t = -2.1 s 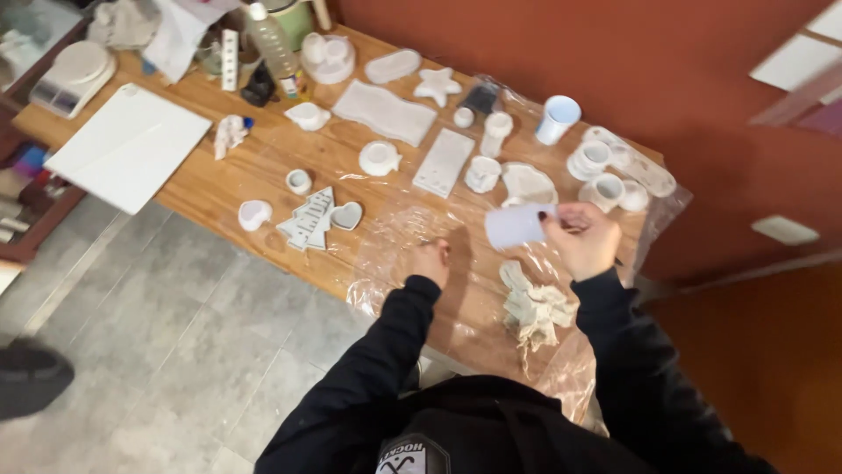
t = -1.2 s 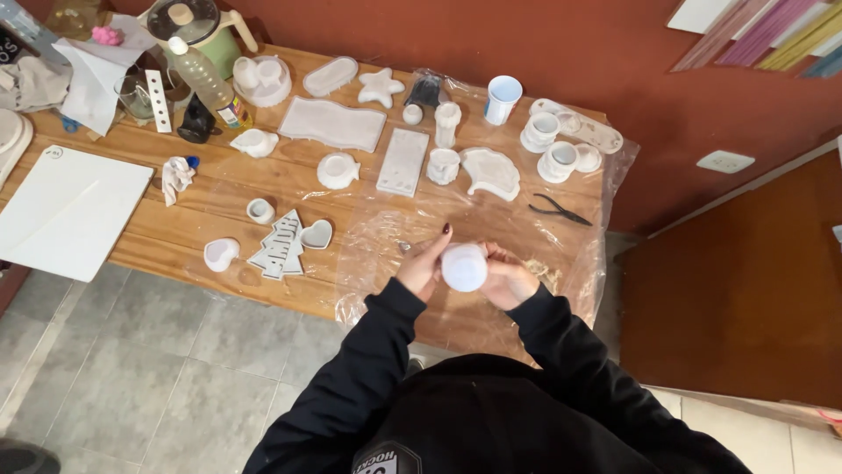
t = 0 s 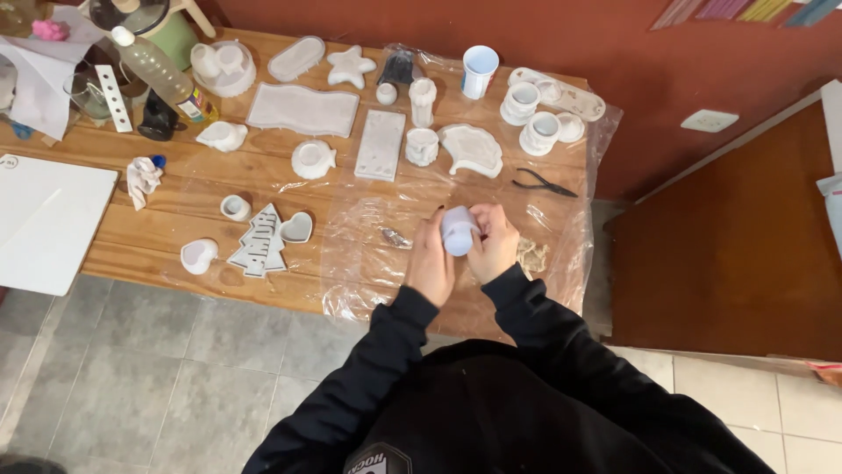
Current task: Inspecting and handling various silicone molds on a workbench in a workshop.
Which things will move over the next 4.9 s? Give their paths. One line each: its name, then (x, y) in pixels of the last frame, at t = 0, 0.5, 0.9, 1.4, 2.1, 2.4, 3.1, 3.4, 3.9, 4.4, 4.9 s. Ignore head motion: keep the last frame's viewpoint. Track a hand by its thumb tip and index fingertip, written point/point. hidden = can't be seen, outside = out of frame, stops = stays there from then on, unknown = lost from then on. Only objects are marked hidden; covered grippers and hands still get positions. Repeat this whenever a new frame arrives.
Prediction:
translucent cylindrical silicone mold: (458, 230) (443, 232) (440, 235) (417, 220) (460, 232) (583, 248) hidden hidden hidden hidden hidden
left hand: (445, 242)/(437, 209) (438, 236)/(424, 221) (448, 253)/(435, 227) (423, 231)/(399, 208) (440, 253)/(447, 229) (462, 265)/(472, 252) unknown
right hand: (473, 227)/(475, 212) (465, 231)/(463, 220) (464, 233)/(462, 220) (434, 239)/(439, 224) (470, 270)/(453, 231) (576, 259)/(602, 232) outside outside (562, 254)/(543, 208) (275, 298)/(266, 290) (210, 269)/(205, 265)

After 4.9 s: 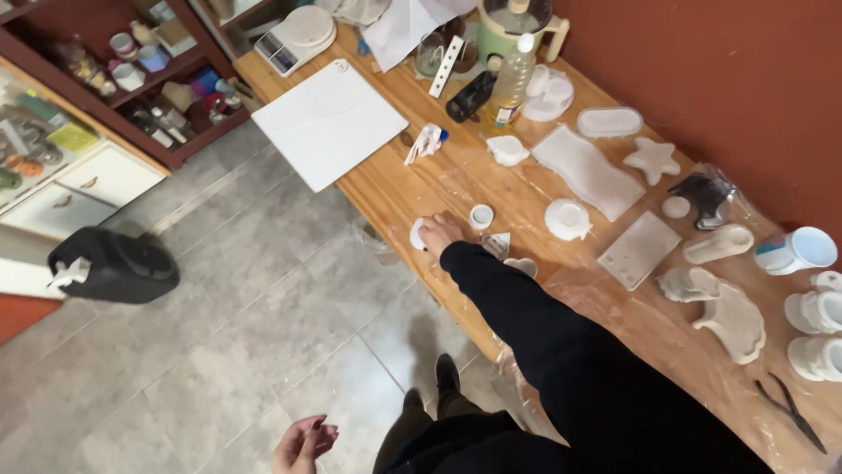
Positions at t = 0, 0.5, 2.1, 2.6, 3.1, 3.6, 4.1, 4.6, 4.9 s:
small heart-shaped silicone mold: (420, 233) (589, 323) outside hidden hidden hidden hidden hidden hidden
left hand: (316, 421)/(323, 413) (570, 326)/(595, 291) unknown
right hand: (427, 238)/(426, 233) (599, 315)/(582, 296) outside outside outside (695, 385)/(706, 380) (583, 265)/(593, 254) (546, 237)/(584, 203) (544, 236)/(584, 200)

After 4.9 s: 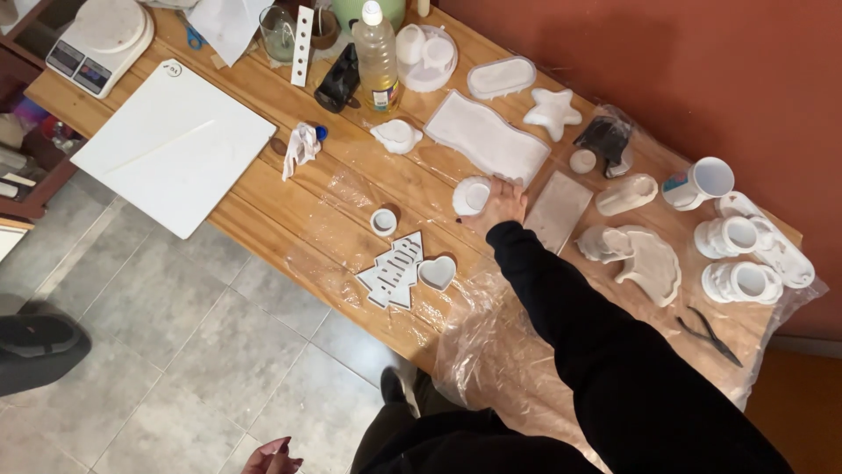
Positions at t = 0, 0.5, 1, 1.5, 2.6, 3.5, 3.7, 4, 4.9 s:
round white shell-shaped silicone mold: (472, 198) (468, 202) (486, 297) (646, 378) (670, 377) (658, 379) (648, 387) stops
left hand: (285, 442)/(287, 438) (291, 384)/(297, 376) (450, 274)/(472, 277) (595, 383)/(593, 343) (646, 352)/(635, 347) (652, 370)/(619, 358) (643, 371)/(607, 359) (625, 358)/(608, 353) (631, 370)/(642, 337)
right hand: (461, 221)/(493, 173) (456, 225)/(496, 171) (482, 319)/(529, 248) (642, 404)/(647, 363) (652, 370)/(649, 344) (629, 373)/(635, 343) (623, 385)/(629, 352) stops

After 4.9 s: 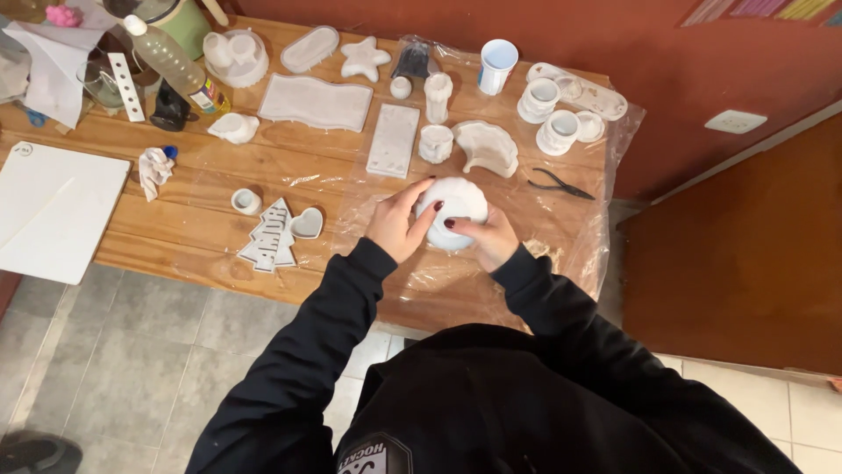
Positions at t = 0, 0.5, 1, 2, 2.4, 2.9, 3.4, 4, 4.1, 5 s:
round white shell-shaped silicone mold: (451, 213) (451, 214) (449, 220) (459, 212) (465, 212) (469, 217) (463, 225) (464, 218) stops
left hand: (436, 209)/(432, 179) (420, 203)/(413, 206) (446, 220)/(440, 182) (433, 209)/(429, 209) (456, 210)/(450, 186) (444, 208)/(441, 204) (460, 222)/(459, 193) (447, 205)/(434, 201) (446, 209)/(438, 205) (450, 204)/(451, 182)
right hand: (450, 229)/(446, 203) (449, 222)/(448, 202) (451, 231)/(445, 213) (455, 218)/(458, 196) (466, 224)/(461, 198) (467, 220)/(461, 204) (466, 230)/(456, 210) (464, 222)/(467, 201) (463, 223)/(466, 201) (466, 226)/(461, 197)

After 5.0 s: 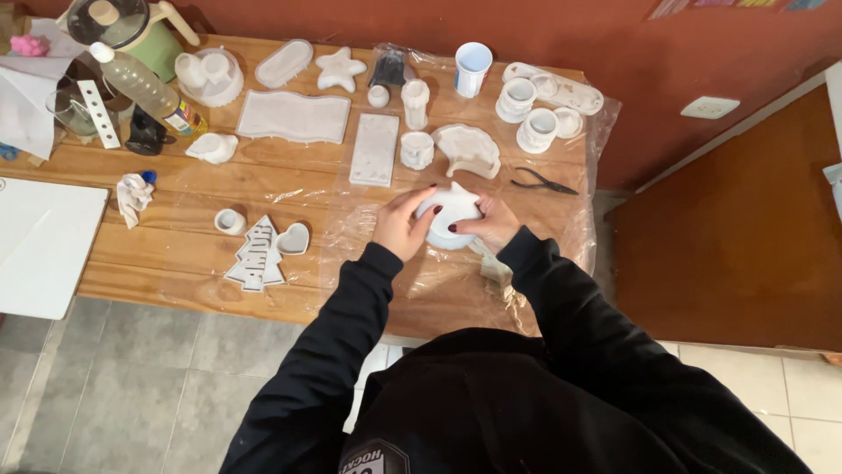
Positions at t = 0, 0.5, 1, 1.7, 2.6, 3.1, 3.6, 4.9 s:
left hand: (434, 211)/(433, 188) (424, 197)/(424, 189) (444, 206)/(434, 176) (428, 193)/(430, 182) (451, 205)/(443, 175) (440, 212)/(434, 209) (441, 209)/(434, 209) (422, 190)/(420, 187)
right hand: (452, 231)/(445, 202) (455, 225)/(448, 199) (453, 218)/(448, 199) (454, 219)/(448, 197) (459, 215)/(453, 189) (456, 226)/(453, 203) stops

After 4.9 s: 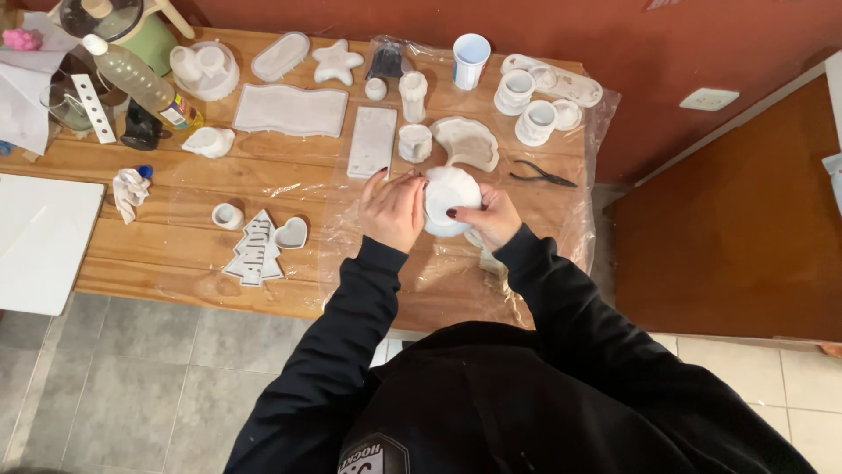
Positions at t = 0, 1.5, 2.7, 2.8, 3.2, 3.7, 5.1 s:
round white shell-shaped silicone mold: (450, 200) (459, 191) (460, 190) (453, 186) (449, 173) (450, 184) (447, 185)
left hand: (421, 183)/(419, 180) (419, 185)/(410, 190) (411, 188)/(412, 186) (410, 190)/(409, 186) (427, 193)/(419, 192) (434, 182)/(429, 160) (411, 167)/(412, 170)
right hand: (453, 213)/(447, 188) (464, 205)/(453, 173) (466, 202)/(457, 177) (458, 199)/(451, 176) (452, 179)/(452, 158) (457, 188)/(453, 166) (454, 191)/(442, 169)

